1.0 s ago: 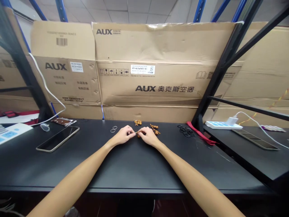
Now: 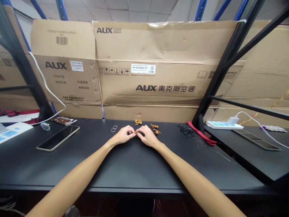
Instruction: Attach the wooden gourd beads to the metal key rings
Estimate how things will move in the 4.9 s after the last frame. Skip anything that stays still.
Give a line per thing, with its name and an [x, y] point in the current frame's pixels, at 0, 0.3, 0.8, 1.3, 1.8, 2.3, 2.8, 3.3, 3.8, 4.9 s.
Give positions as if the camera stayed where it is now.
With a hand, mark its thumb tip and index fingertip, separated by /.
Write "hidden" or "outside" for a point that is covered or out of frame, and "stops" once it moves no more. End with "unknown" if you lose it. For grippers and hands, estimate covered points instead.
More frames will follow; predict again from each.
wooden gourd bead charm: [138, 131] [138, 131] [140, 135] [137, 134] [133, 121] stops
metal key ring: [135, 131] [135, 131] [136, 133] [134, 133] [128, 122] stops
wooden gourd bead charm: [157, 131] [157, 131] [157, 131] [157, 131] [157, 131] [157, 131] [157, 131] [147, 132] [138, 132] [140, 133]
right hand: [137, 133]/[136, 134] [137, 132]/[138, 134] [139, 131]/[140, 134] [138, 133]/[140, 136] [137, 136]/[138, 130] [137, 136]/[138, 130] [137, 135]/[138, 130] [139, 132]/[144, 129] [139, 135]/[135, 129] [143, 135]/[139, 132]

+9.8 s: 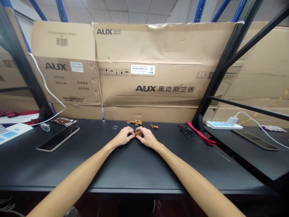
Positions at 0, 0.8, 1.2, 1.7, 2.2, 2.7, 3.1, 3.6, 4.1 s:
wooden gourd bead charm: [139, 133] [140, 131] [140, 131] [141, 131] [138, 135] [132, 123] stops
metal key ring: [135, 133] [136, 132] [136, 132] [137, 132] [135, 135] [128, 123] stops
left hand: [135, 135]/[135, 137] [136, 136]/[135, 137] [136, 135]/[135, 137] [136, 135]/[135, 137] [136, 137]/[133, 140] [135, 136]/[133, 132] stops

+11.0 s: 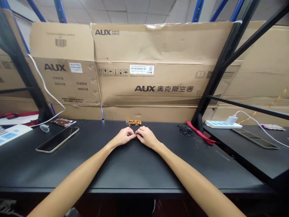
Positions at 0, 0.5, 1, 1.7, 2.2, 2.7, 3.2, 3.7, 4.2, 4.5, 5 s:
wooden gourd bead charm: hidden hidden hidden hidden [137, 132] [137, 132] [137, 133] [137, 134] [134, 124] stops
metal key ring: hidden hidden hidden hidden [135, 132] [135, 132] [135, 133] [135, 134] [134, 126] stops
left hand: [136, 135]/[134, 138] [135, 134]/[134, 136] [136, 134]/[135, 136] [135, 134]/[135, 137] [135, 134]/[135, 136] [135, 134]/[135, 136] [135, 134]/[135, 136] [135, 136]/[134, 137] [134, 135]/[133, 131] stops
right hand: [137, 135]/[136, 135] [137, 134]/[137, 135] [137, 134]/[137, 136] [138, 133]/[138, 135] [138, 132]/[138, 134] [137, 133]/[137, 135] [137, 133]/[137, 135] [138, 132]/[138, 132] stops

